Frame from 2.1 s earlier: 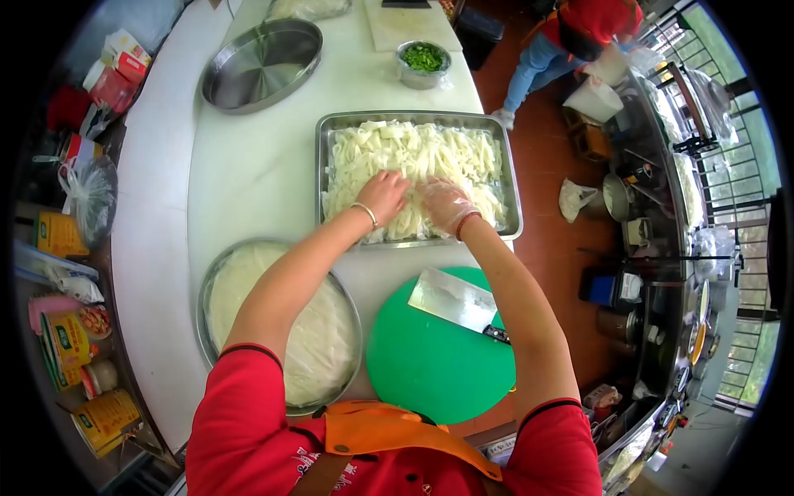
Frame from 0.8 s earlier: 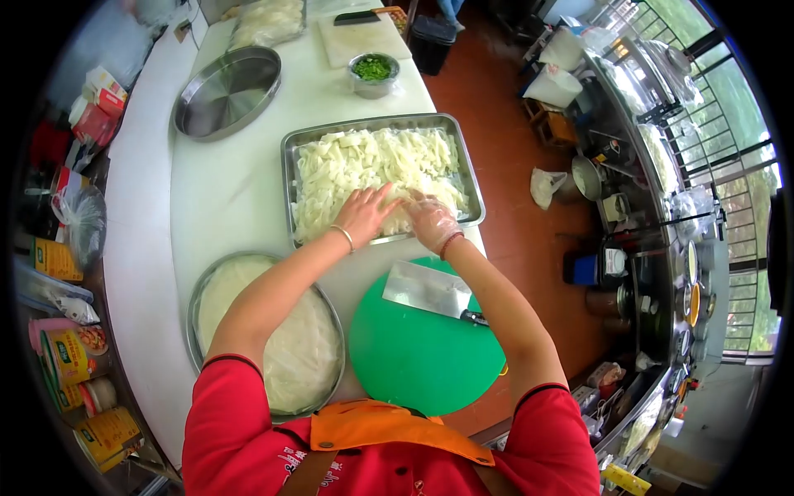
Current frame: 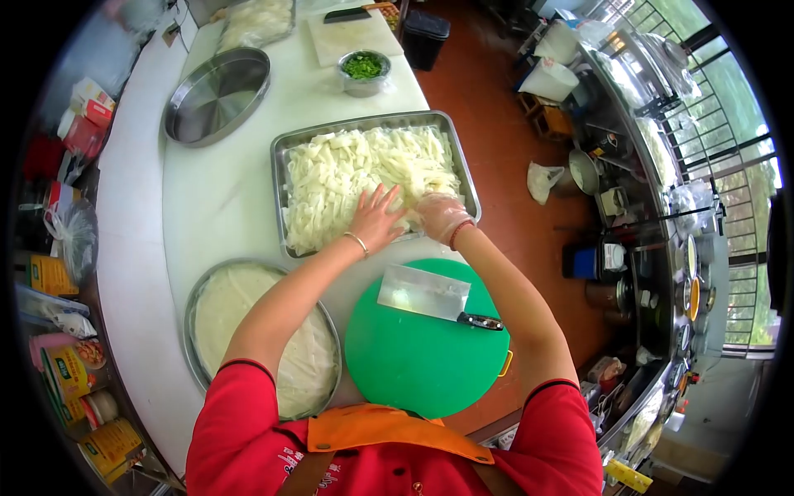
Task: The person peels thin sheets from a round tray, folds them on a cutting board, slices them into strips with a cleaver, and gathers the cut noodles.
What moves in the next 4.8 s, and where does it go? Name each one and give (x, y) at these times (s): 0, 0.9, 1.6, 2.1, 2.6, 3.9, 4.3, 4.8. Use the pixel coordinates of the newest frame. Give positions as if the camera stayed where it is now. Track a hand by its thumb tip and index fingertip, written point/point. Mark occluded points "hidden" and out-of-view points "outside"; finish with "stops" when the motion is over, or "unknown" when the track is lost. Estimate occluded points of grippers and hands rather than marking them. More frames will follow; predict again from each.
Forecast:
thin white rice noodle sheet: (268, 337) (268, 337) (271, 333) (268, 337) (266, 355) (278, 368) (290, 360) (283, 373)
left hand: (400, 232)/(403, 209) (229, 313)/(223, 304) (215, 279)/(214, 280) (212, 279)/(211, 278) (268, 354)/(265, 348) (299, 418)/(297, 415) (241, 383)/(230, 371) (243, 384)/(237, 381)
right hand: (425, 216)/(418, 204) (415, 284)/(409, 290) (395, 341)/(394, 345) (340, 337)/(340, 337) (266, 338)/(268, 318) (295, 319)/(295, 314) (317, 286)/(323, 287) (292, 317)/(292, 314)

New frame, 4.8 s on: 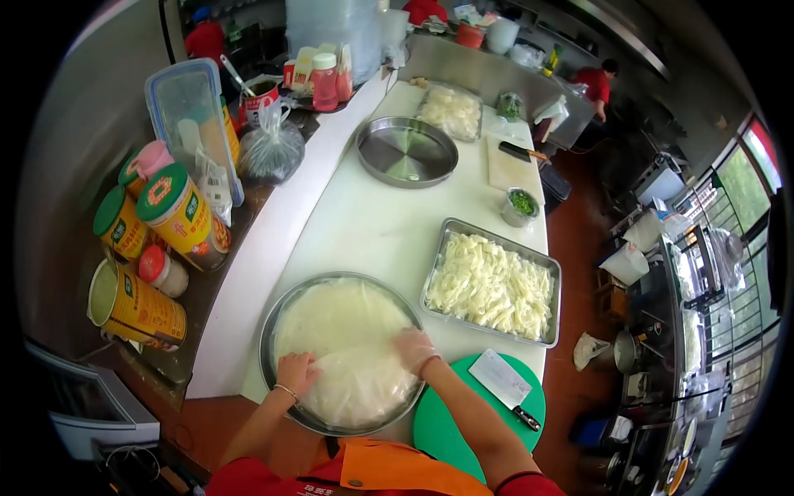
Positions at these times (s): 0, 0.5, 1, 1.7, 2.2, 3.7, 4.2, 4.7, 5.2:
thin white rice noodle sheet: (355, 386) (352, 396) (459, 431) (493, 428) (471, 428) (444, 421) stops
thin white rice noodle sheet: hidden hidden (391, 375) (391, 375) (391, 375) (354, 356) (349, 356) (341, 343) (337, 338)
left hand: (315, 372)/(310, 367) (318, 381)/(313, 378) (368, 396)/(366, 392) (453, 407)/(459, 406) (413, 440)/(419, 438) (364, 299)/(360, 295) (360, 319)/(360, 311) (348, 318)/(351, 307) (332, 308)/(332, 304)
right hand: (402, 347)/(401, 345) (380, 384)/(378, 378) (515, 448)/(508, 449) (541, 439)/(541, 438) (506, 445)/(512, 432) (449, 402)/(442, 389) (379, 322)/(382, 307) (373, 294)/(374, 293) (379, 296)/(378, 293)

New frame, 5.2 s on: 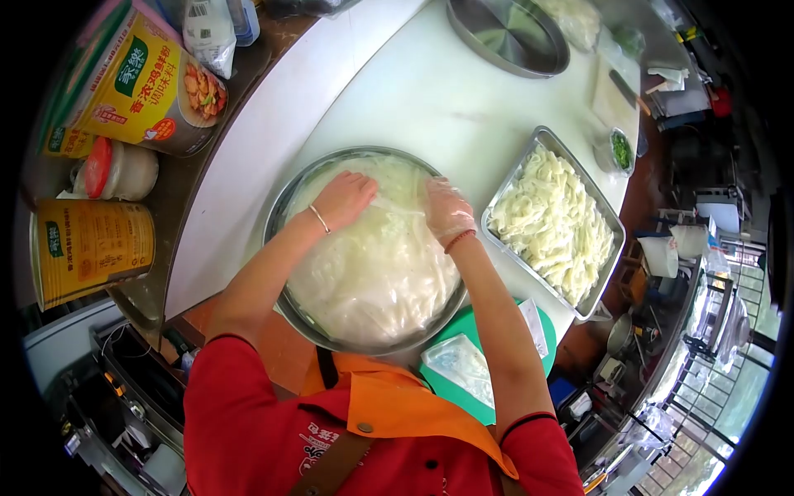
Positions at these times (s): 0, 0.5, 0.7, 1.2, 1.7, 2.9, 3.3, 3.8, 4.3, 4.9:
thin white rice noodle sheet: (371, 262) (371, 270) (371, 271) (372, 277) (377, 278) (380, 306) (373, 301) (372, 299) (372, 296) (363, 298)
left hand: (369, 199)/(371, 194) (353, 214)/(355, 201) (363, 212)/(366, 204) (376, 215)/(381, 208) (383, 220)/(373, 207) (354, 347)/(364, 340) (320, 273)/(307, 272) (307, 266)/(302, 266) (292, 278)/(293, 269) (317, 281)/(320, 268)
right hand: (435, 197)/(435, 191) (444, 201)/(445, 196) (439, 207)/(437, 198) (440, 219)/(434, 208) (433, 204)/(431, 203) (434, 345)/(432, 340) (438, 275)/(440, 268) (437, 286)/(441, 277) (443, 281)/(441, 279) (423, 299)/(420, 295)

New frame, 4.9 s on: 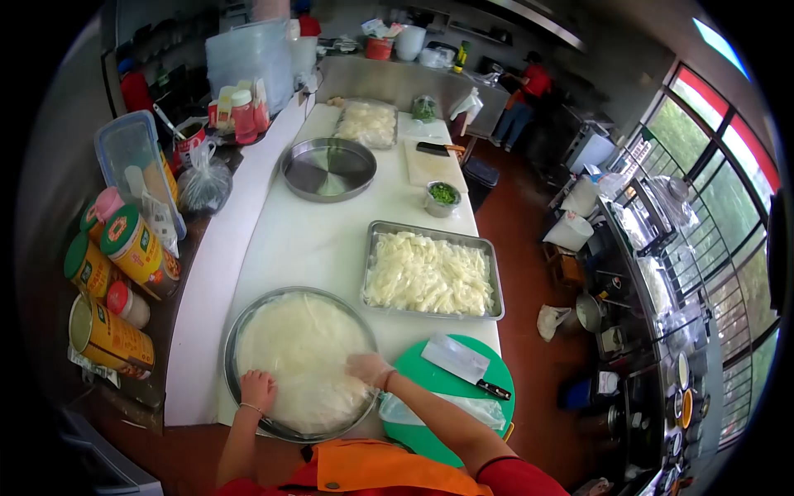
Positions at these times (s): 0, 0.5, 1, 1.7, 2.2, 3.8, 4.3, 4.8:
thin white rice noodle sheet: (313, 396) (321, 413) (458, 412) (450, 414) stops
left hand: (270, 389)/(269, 378) (271, 390)/(266, 388) (385, 393)/(385, 388) (395, 436)/(405, 435) (403, 428)/(418, 408) unknown
right hand: (350, 373)/(348, 372) (363, 409)/(362, 412) (523, 416)/(521, 416) (504, 431)/(506, 418) (503, 437)/(509, 428) unknown

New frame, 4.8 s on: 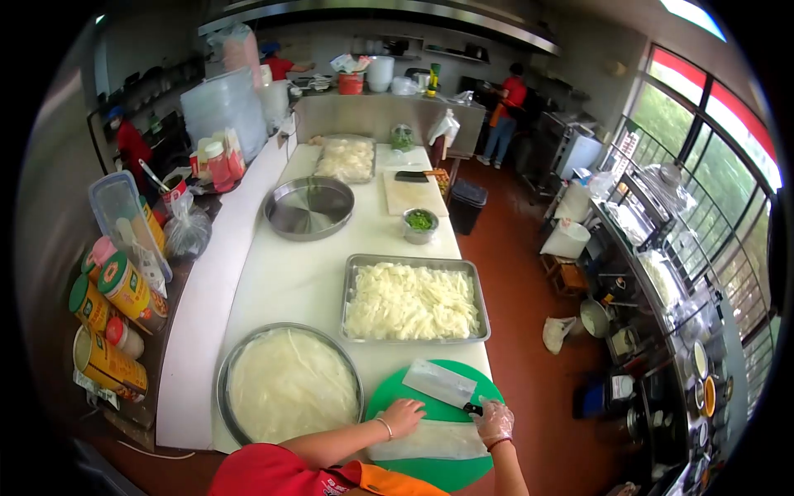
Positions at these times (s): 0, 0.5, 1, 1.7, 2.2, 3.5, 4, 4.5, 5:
steel cleaver with black handle: (442, 386) (442, 384) (453, 388) (464, 448) (489, 445) (476, 443) (468, 445) (456, 446) (447, 446)
left hand: (416, 422)/(421, 413) (416, 422)/(421, 414) (426, 415)/(439, 400) (461, 419)/(462, 420) (489, 422)/(490, 416) (475, 417)/(476, 412) (469, 417)/(469, 415) (456, 419)/(460, 416) (446, 422)/(450, 417)
right hand: (474, 417)/(483, 403) (472, 413)/(477, 406) (482, 425)/(489, 419) (481, 481)/(488, 474) (498, 475)/(504, 478) (478, 470)/(487, 474) (468, 473)/(478, 478) (459, 473)/(469, 478) (450, 471)/(460, 477)

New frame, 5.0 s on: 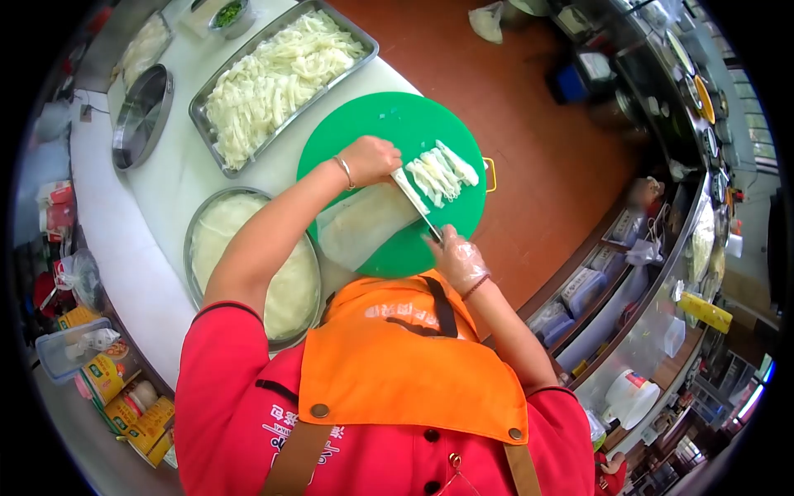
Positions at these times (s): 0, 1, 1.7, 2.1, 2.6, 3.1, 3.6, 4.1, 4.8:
steel cleaver with black handle: (414, 203) (392, 216) (376, 229) (371, 226) (366, 229) (352, 233) (350, 244) (347, 250) (353, 222)
left hand: (388, 178)/(385, 170) (368, 198)/(361, 188) (356, 207)/(345, 195) (349, 214)/(341, 198) (335, 204)/(331, 198) (321, 208)/(316, 201) (321, 224)/(316, 215) (319, 230)/(312, 221) (314, 242)/(299, 217)
right hand: (428, 240)/(447, 240) (405, 256)/(425, 253) (391, 263)/(410, 259) (400, 272)/(381, 249) (391, 271)/(403, 262) (378, 276)/(392, 267) (373, 285)/(388, 279) (373, 288)/(387, 282) (396, 269)/(409, 264)

